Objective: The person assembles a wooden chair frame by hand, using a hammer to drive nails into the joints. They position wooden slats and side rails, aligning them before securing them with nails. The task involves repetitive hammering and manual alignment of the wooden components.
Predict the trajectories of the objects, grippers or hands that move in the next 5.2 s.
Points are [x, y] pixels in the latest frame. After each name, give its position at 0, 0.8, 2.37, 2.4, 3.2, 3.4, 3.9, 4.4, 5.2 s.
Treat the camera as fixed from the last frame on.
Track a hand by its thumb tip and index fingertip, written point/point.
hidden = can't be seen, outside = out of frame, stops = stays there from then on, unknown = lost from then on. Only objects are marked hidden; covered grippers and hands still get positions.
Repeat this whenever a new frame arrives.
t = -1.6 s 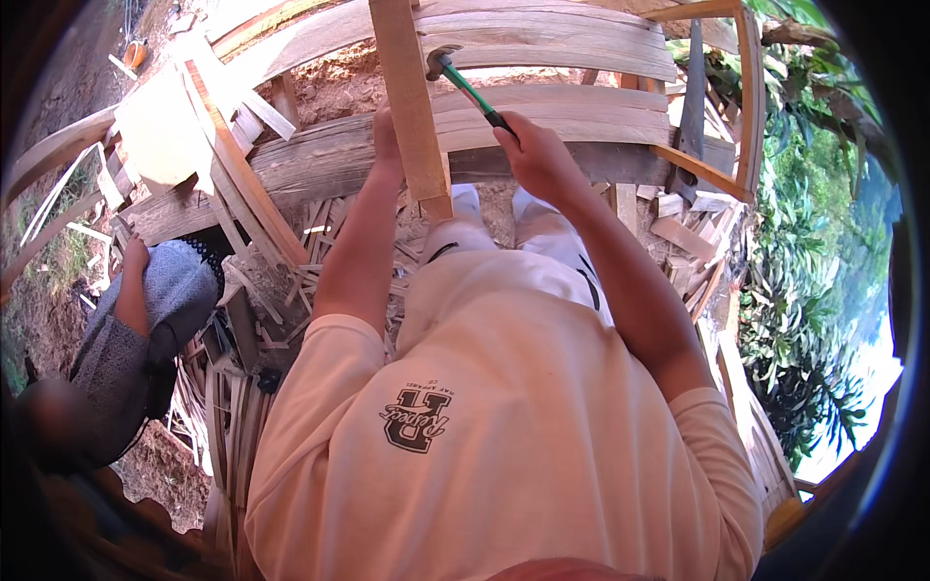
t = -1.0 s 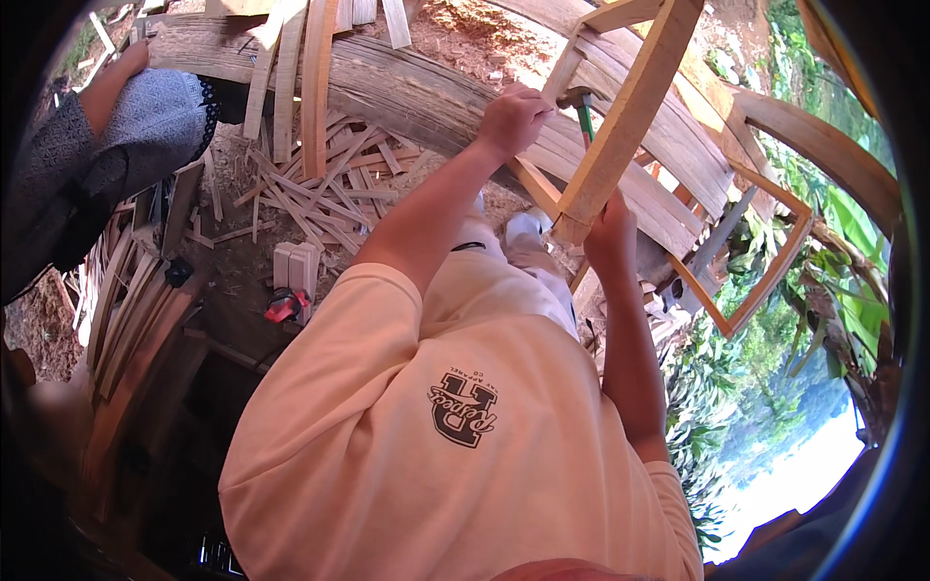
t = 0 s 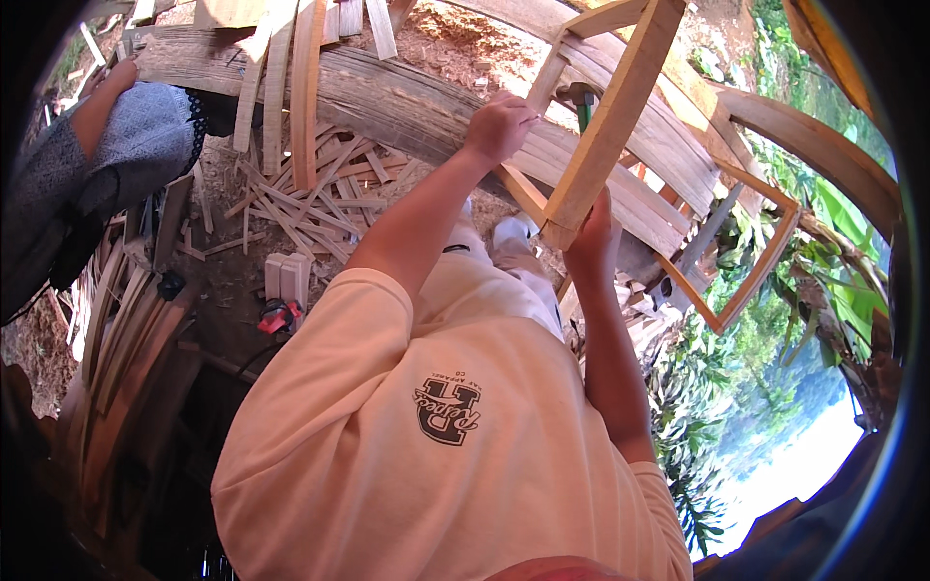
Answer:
green-handled claw hammer: [584, 116] [560, 138] [648, 201] [648, 198] [561, 119] [597, 101] [578, 128] [578, 120] [599, 96]
left hand: [536, 121]/[534, 118] [534, 122]/[531, 117] [576, 223]/[593, 168] [578, 212]/[592, 148] [580, 177]/[577, 137] [575, 163]/[581, 134] [580, 190]/[583, 134] [579, 191]/[585, 133] [574, 171]/[582, 133]
right hand: [583, 197]/[585, 177] [566, 204]/[570, 187] [640, 258]/[645, 243] [641, 257]/[646, 240] [595, 188]/[597, 169] [610, 188]/[614, 164] [598, 203]/[595, 186] [599, 195]/[595, 181] [599, 189]/[595, 175]

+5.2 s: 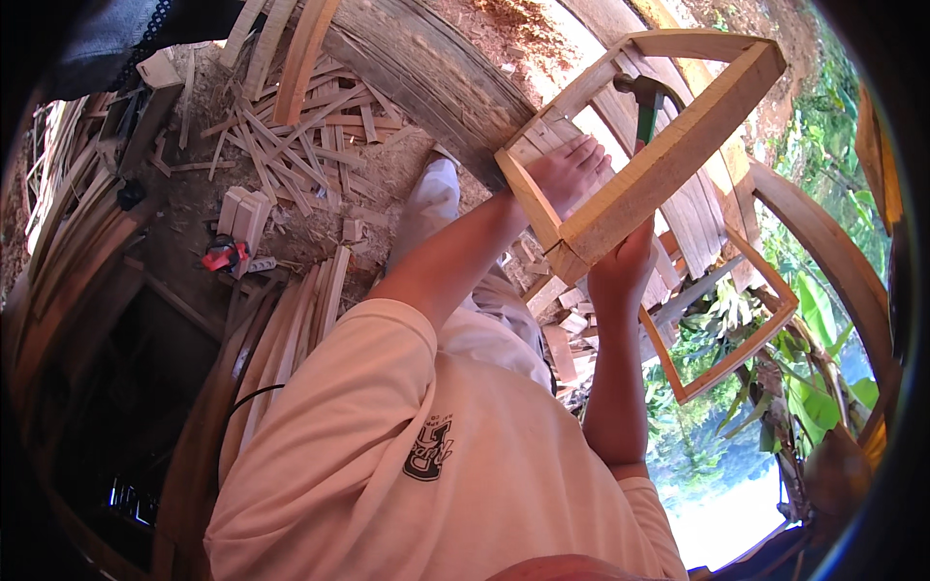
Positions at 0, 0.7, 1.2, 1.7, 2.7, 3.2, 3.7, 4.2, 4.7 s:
green-handled claw hammer: [645, 119] [595, 144] [641, 128] [608, 127] [649, 118] [586, 142] [653, 110] [582, 147] [585, 145]
left hand: [580, 190]/[604, 152] [593, 187]/[605, 155] [587, 183]/[604, 156] [589, 184]/[603, 158] [586, 170]/[605, 159] [590, 175]/[607, 159] [588, 171]/[607, 162] [591, 181]/[607, 162] [586, 183]/[603, 156]
right hand: [611, 219]/[610, 202] [593, 219]/[596, 197] [613, 221]/[622, 196] [598, 216]/[601, 203] [601, 216]/[606, 205] [589, 220]/[591, 212] [606, 212]/[611, 201] [578, 215]/[586, 206] [592, 214]/[597, 204]

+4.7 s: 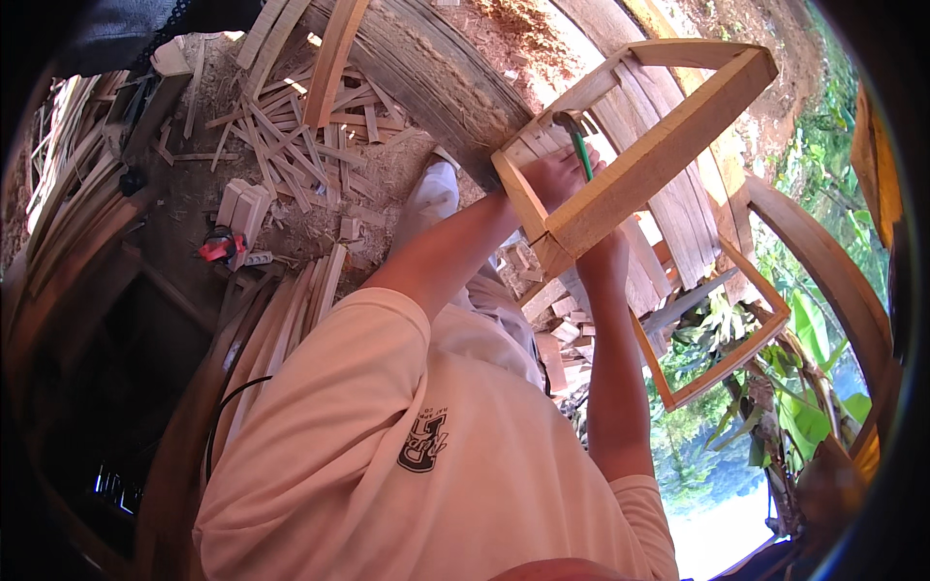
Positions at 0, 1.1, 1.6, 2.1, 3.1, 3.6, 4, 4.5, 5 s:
green-handled claw hammer: [581, 151] [579, 150] [613, 298] hidden hidden hidden [535, 382] [647, 365] [673, 294]
left hand: [581, 189]/[599, 162] [571, 194]/[586, 167] [525, 253]/[551, 229] [305, 2]/[295, 10] outside outside unknown
right hand: [586, 219]/[591, 209] [587, 226]/[593, 228] [593, 330]/[590, 335] [571, 329]/[569, 336] [525, 352]/[523, 360] [488, 400]/[489, 409] [511, 391]/[507, 398] [624, 367]/[614, 372] [650, 302]/[639, 304]

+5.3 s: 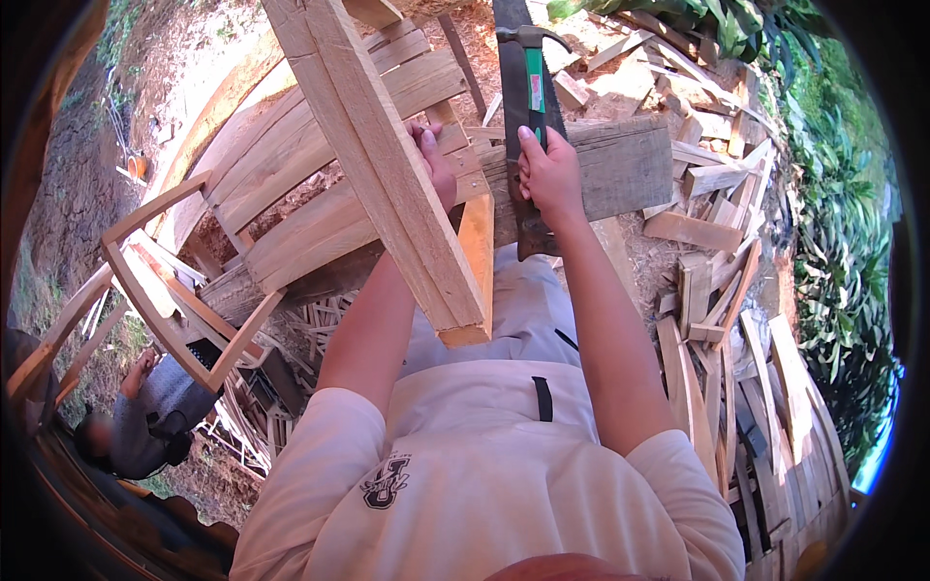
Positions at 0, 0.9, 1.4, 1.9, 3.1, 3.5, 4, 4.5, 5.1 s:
green-handled claw hammer: [535, 83] [538, 86] [539, 86] [564, 161] [489, 129] [500, 90] [500, 112] [470, 63] [487, 75]
left hand: [429, 132]/[426, 128] [445, 131]/[437, 128] [446, 133]/[439, 127] [456, 132]/[450, 128] [465, 130]/[458, 128] [466, 134]/[457, 128] [472, 196]/[430, 129] stops
right hand: [523, 131]/[524, 150] [525, 127]/[529, 147] [525, 129]/[530, 149] [556, 180]/[560, 173] [546, 220]/[550, 203] [560, 210]/[560, 185] [565, 218]/[562, 198] [547, 219]/[555, 180] [557, 209]/[559, 173]

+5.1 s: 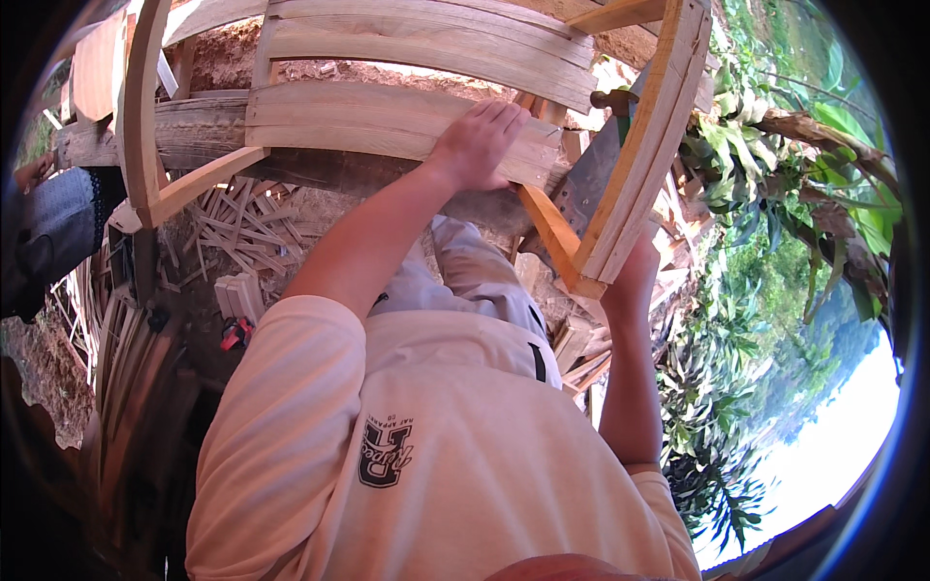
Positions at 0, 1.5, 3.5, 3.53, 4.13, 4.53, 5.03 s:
green-handled claw hammer: [622, 123] [603, 141] [605, 161] [596, 169] [597, 166] [584, 167] [577, 258]
right hand: [601, 233]/[613, 212] [584, 241]/[591, 224] [569, 238]/[581, 222] [569, 240]/[580, 224] [571, 239]/[582, 223] [559, 235]/[578, 217] [576, 244]/[580, 245]

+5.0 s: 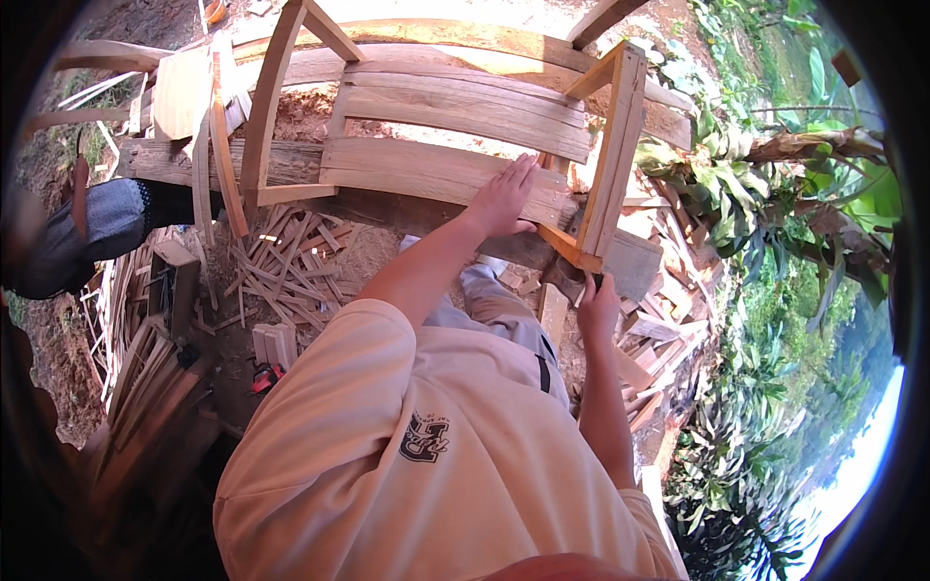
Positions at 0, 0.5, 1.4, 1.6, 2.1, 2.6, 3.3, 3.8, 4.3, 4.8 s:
green-handled claw hammer: [590, 279] [629, 283] [596, 293] [596, 293] hidden hidden hidden hidden hidden hidden
pale wooden slat: [468, 121] [468, 121] [468, 121] [468, 121] [470, 122] [451, 133] [458, 148] [456, 143] [460, 142] [451, 164]
tan wooden slat: [471, 105] [471, 105] [471, 105] [471, 105] [471, 105] [471, 105] [471, 105] [471, 105] [471, 105] [461, 122]
left hand: [531, 224]/[537, 168] [380, 260]/[369, 244] [268, 160]/[270, 163] [282, 173]/[284, 176] [264, 276]/[266, 281] [283, 278]/[284, 285] [281, 257]/[282, 265] [285, 258]/[283, 267] [285, 262]/[285, 270] [284, 270]/[285, 279]
right hand: [591, 278]/[595, 281] [604, 292]/[613, 298] [525, 274]/[536, 281] [481, 176]/[490, 159] [492, 137]/[485, 118] [474, 143]/[466, 125] [474, 153]/[461, 139] [475, 152]/[473, 142] [485, 154]/[477, 142] [484, 140]/[482, 123]

